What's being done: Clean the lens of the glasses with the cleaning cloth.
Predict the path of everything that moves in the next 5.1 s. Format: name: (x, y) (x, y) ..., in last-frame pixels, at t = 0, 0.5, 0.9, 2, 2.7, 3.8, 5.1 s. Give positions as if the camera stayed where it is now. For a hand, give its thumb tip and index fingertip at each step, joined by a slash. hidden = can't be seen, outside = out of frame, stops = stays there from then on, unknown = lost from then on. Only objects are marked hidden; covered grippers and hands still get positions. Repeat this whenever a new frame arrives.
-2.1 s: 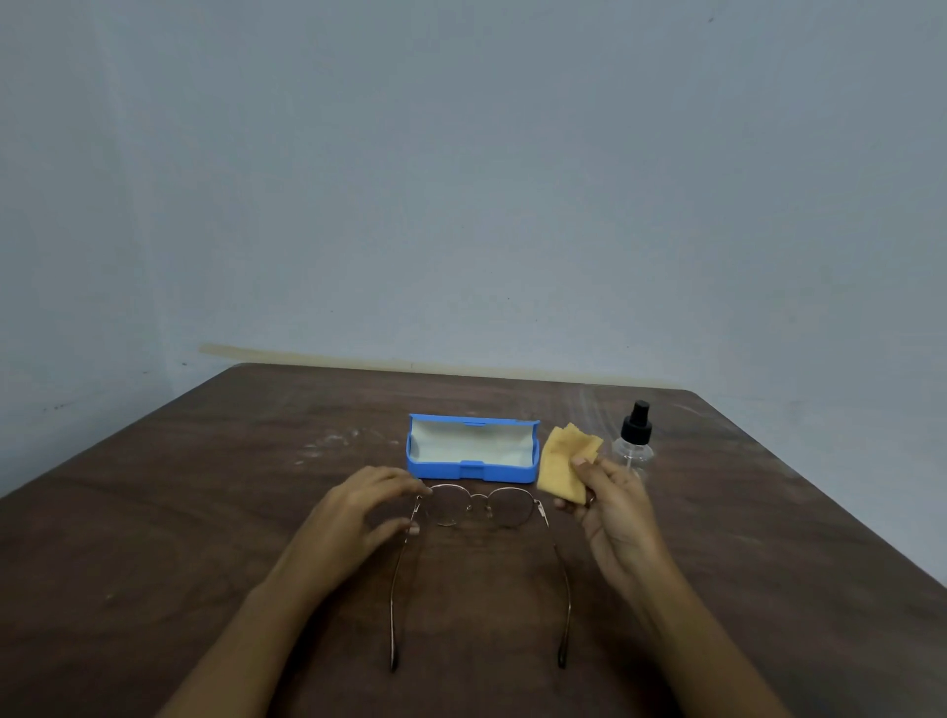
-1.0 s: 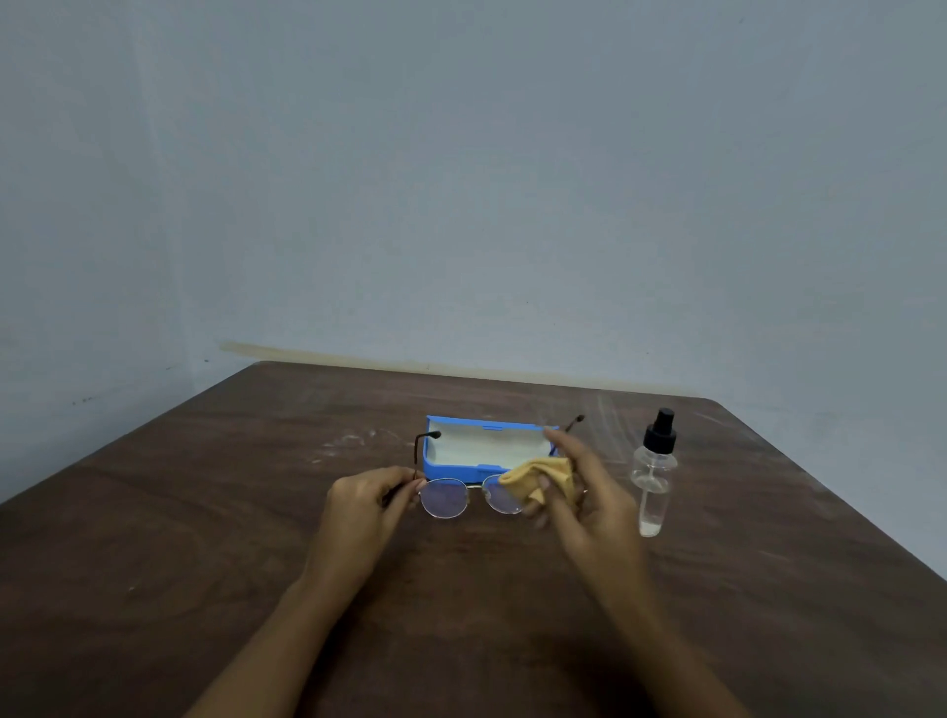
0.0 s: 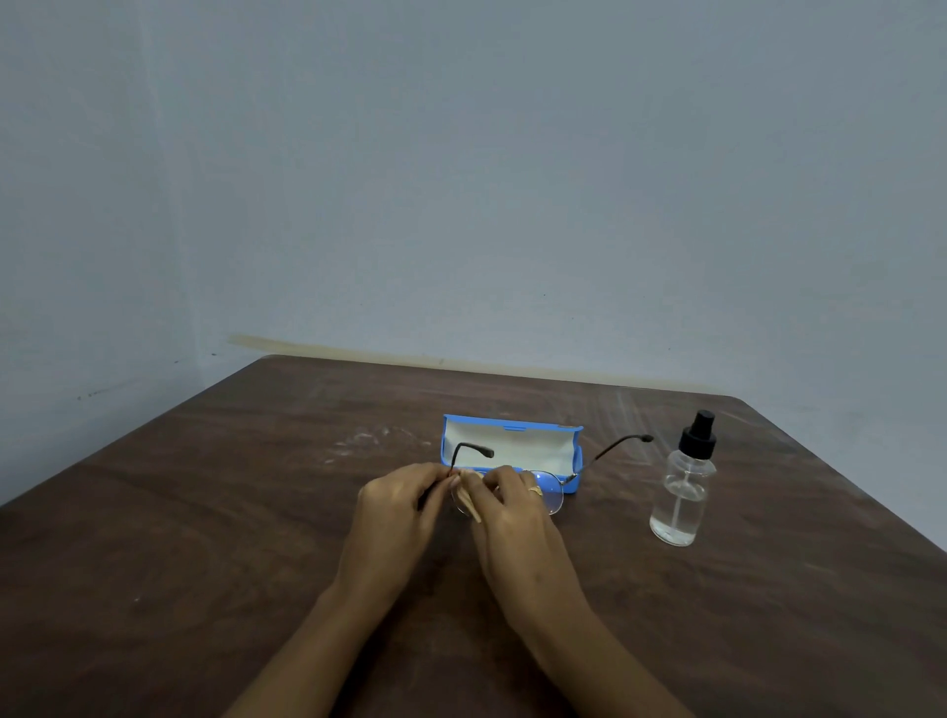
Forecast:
round wire-frame glasses: (512, 480) (495, 484) (506, 478) (506, 475) (495, 483) (486, 479) (494, 488)
yellow cleaning cloth: (471, 500) (516, 483) (466, 494) (477, 484) (468, 502) (524, 488) (532, 504)
left hand: (452, 479)/(454, 479) (452, 481)/(452, 483) (448, 478)/(450, 481) (444, 486)/(454, 482) (431, 479)/(444, 477) (420, 476)/(434, 470) (417, 485)/(442, 469)
right hand: (471, 522)/(458, 490) (523, 470)/(512, 453) (466, 518)/(450, 504) (469, 533)/(455, 516) (473, 533)/(451, 511) (536, 491)/(508, 460) (521, 511)/(519, 499)

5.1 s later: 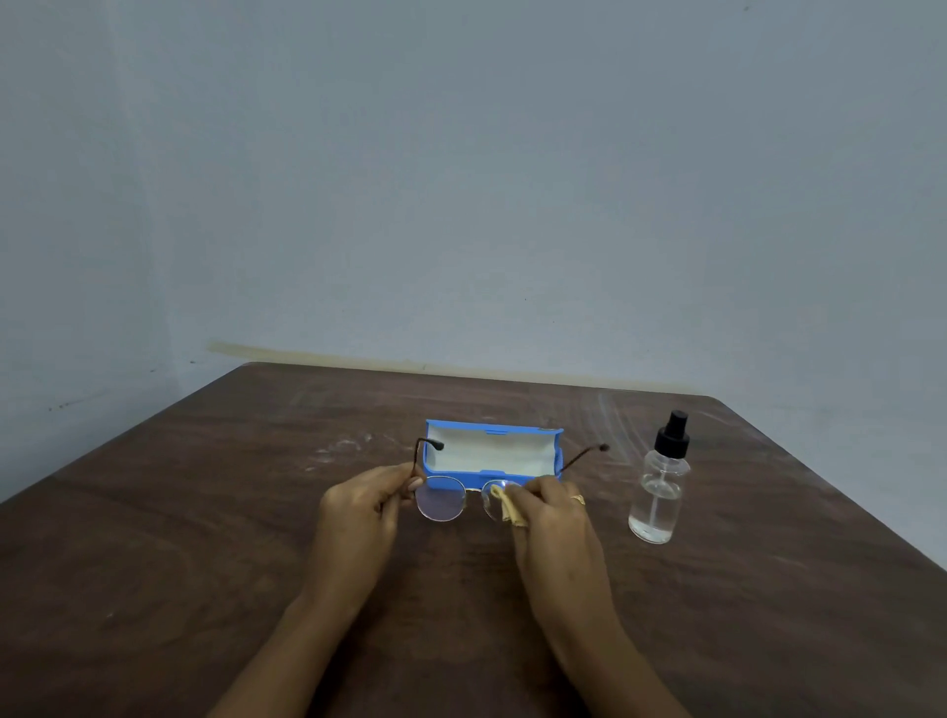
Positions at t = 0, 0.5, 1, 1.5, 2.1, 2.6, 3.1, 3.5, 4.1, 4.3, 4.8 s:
round wire-frame glasses: (475, 490) (463, 496) (464, 487) (475, 493) (454, 492) (470, 495) (464, 497) (467, 496) (455, 448) (452, 431) (446, 417)
yellow cleaning cloth: (513, 505) (496, 517) (498, 508) (500, 513) (492, 516) (497, 513) (500, 519) (538, 492) (525, 470) (492, 451) (411, 463)
left hand: (399, 489)/(424, 472) (393, 480)/(412, 472) (385, 487)/(411, 472) (395, 493)/(422, 472) (376, 480)/(401, 456) (392, 491)/(415, 469) (396, 473)/(416, 467) (400, 466)/(407, 457) (384, 457)/(397, 454) (382, 453)/(394, 452) (396, 455)/(396, 452)
right hand: (502, 512)/(500, 500) (485, 539)/(483, 523) (493, 571)/(489, 540) (488, 558)/(489, 522) (491, 552)/(484, 543) (489, 591)/(494, 554) (492, 512)/(480, 497) (530, 480)/(516, 494) (504, 473)/(510, 448) (480, 448)/(468, 435) (417, 467)/(401, 422)

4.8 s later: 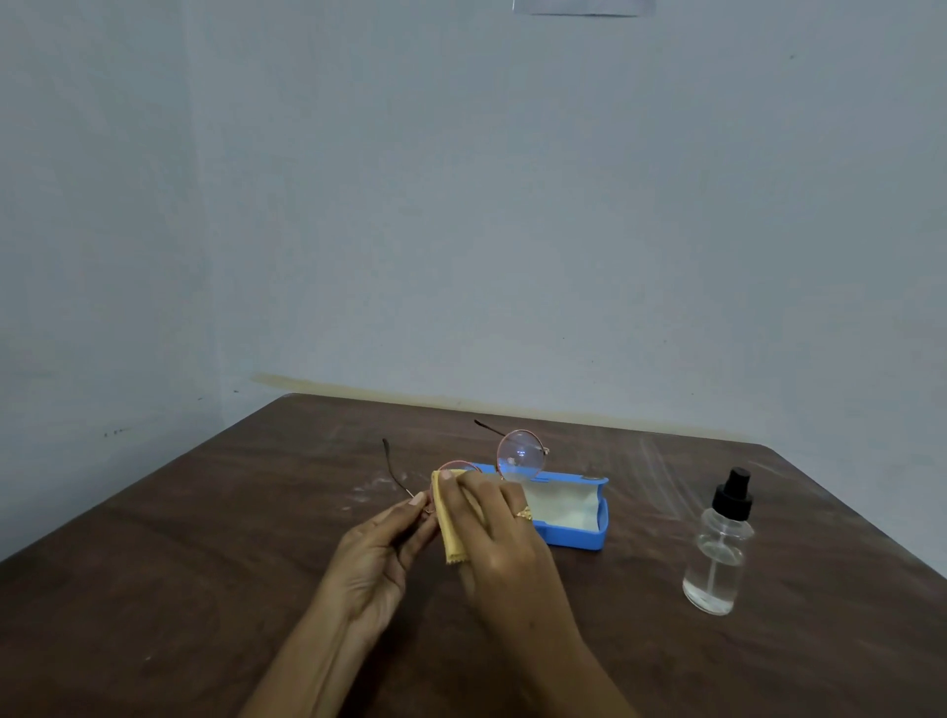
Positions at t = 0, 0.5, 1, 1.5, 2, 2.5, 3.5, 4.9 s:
round wire-frame glasses: (491, 466) (513, 490) (507, 490) (498, 483) (506, 491) (497, 486) (493, 505) (483, 484)
yellow cleaning cloth: (454, 514) (480, 526) (464, 538) (484, 531) (464, 539) (484, 533) (544, 510) (546, 508)
left hand: (438, 504)/(439, 501) (438, 510)/(456, 504) (445, 513)/(450, 508) (426, 502)/(443, 500) (441, 510)/(445, 497) (433, 504)/(439, 501) (417, 526)/(433, 499) (421, 508)/(425, 496)
right hand: (461, 518)/(445, 469) (481, 524)/(472, 484) (461, 528)/(448, 499) (483, 525)/(474, 490) (461, 519)/(451, 497) (481, 526)/(475, 491) (551, 492)/(541, 465) (552, 498)/(545, 463)

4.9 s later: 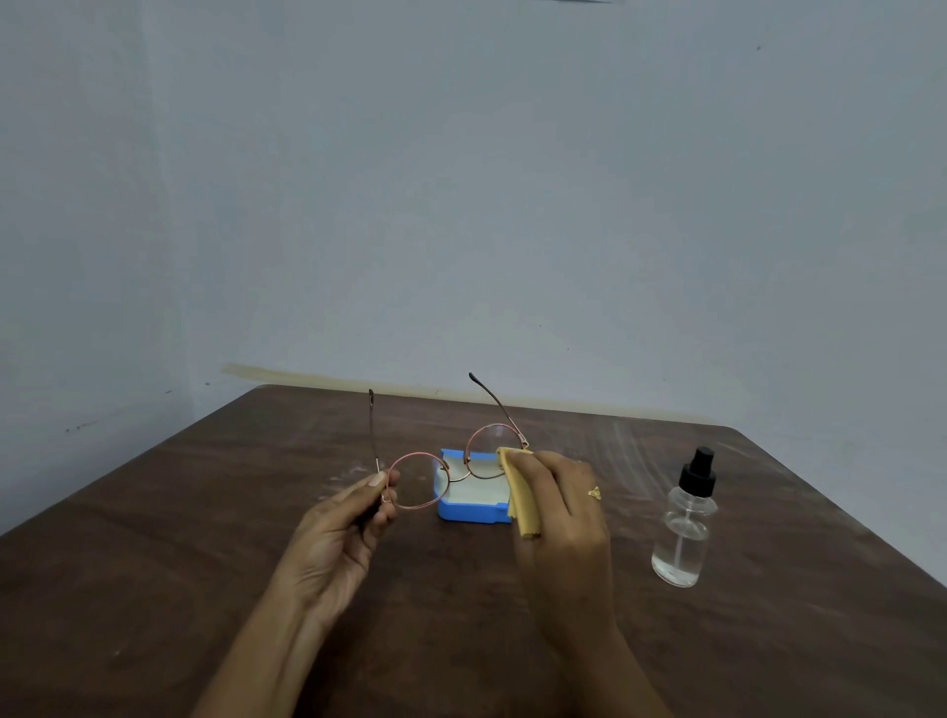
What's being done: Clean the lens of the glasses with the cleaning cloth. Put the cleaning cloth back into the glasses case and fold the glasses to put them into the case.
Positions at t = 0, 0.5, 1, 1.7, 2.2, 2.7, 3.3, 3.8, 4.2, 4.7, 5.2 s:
round wire-frame glasses: (457, 469) (469, 480) (468, 489) (464, 485) (461, 483) (465, 482) (492, 511) (524, 557) (518, 566) (521, 572) (519, 562)
yellow cleaning cloth: (519, 491) (529, 489) (494, 507) (490, 512) (522, 499) (496, 507) (603, 553) (662, 600) (667, 622) (718, 647) (718, 647)
right hand: (525, 481)/(518, 448) (531, 482)/(530, 446) (494, 501)/(490, 470) (474, 514)/(479, 480) (528, 492)/(519, 463) (498, 501)/(487, 472) (602, 538)/(603, 504) (681, 581)/(659, 546) (702, 603)/(669, 573) (675, 572)/(654, 552) (591, 533)/(586, 492)

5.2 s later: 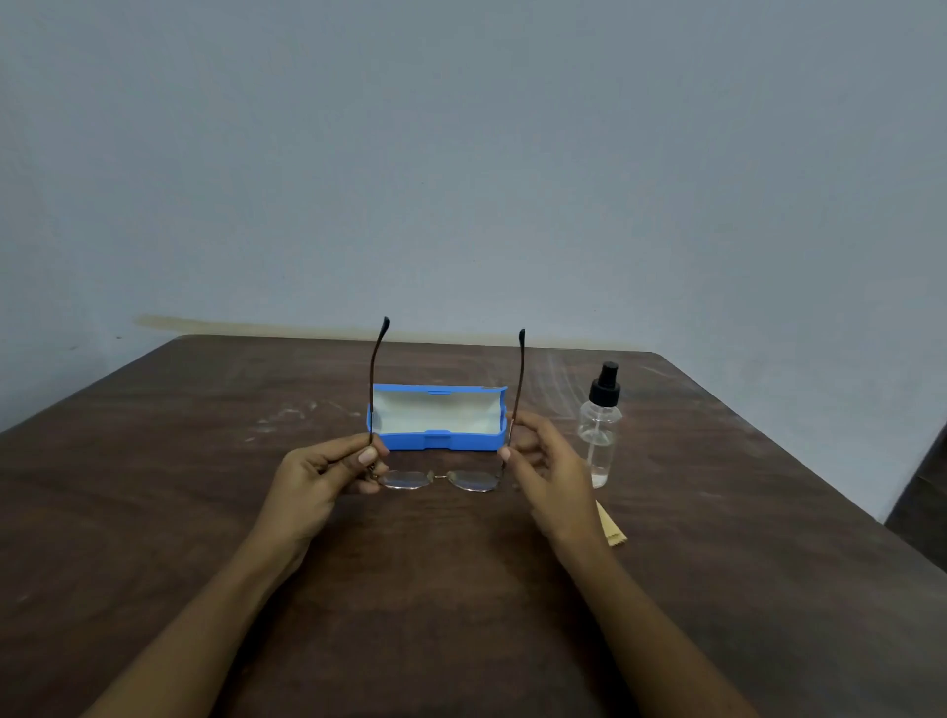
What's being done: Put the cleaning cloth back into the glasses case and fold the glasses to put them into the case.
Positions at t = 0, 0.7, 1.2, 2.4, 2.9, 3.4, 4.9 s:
left hand: (371, 451)/(389, 441) (375, 454)/(395, 448) (376, 456)/(394, 445) (343, 466)/(396, 426) (377, 465)/(401, 447) (372, 455)/(383, 445) (374, 478)/(376, 487)
right hand: (508, 445)/(502, 409) (509, 456)/(493, 413) (501, 467)/(473, 435) (499, 472)/(486, 465) (500, 467)/(488, 468) (497, 467)/(486, 432) (492, 487)/(489, 459)

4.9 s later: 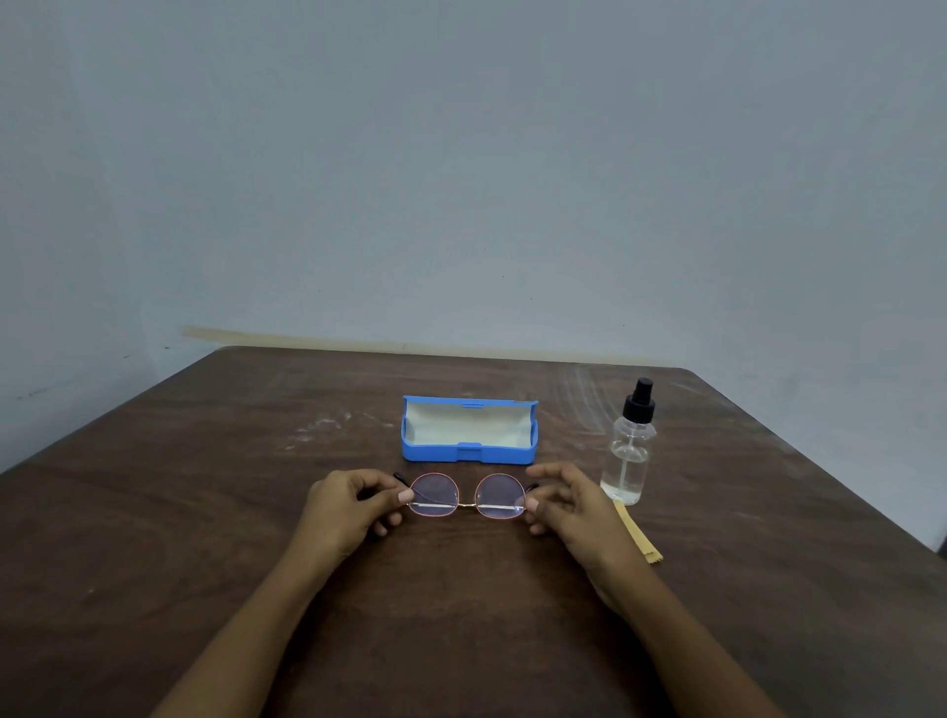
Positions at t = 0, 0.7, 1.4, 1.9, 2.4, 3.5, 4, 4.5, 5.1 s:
yellow cleaning cloth: (638, 534) (638, 534) (638, 534) (638, 534) (654, 538) (653, 531) (655, 526) (599, 491) (546, 446)
left hand: (410, 489)/(412, 497) (411, 502)/(412, 501) (402, 467)/(390, 494) (533, 471)/(531, 474) (642, 545)/(624, 512) (633, 521)/(621, 515) (582, 484)/(602, 492) (533, 447)/(558, 454) (454, 412)/(470, 417)
right hand: (525, 501)/(523, 474) (527, 512)/(519, 477) (544, 495)/(524, 477) (608, 463)/(585, 446) (661, 516)/(643, 496) (631, 514)/(627, 484) (643, 498)/(638, 476) (610, 498)/(604, 479) (569, 465)/(572, 454)

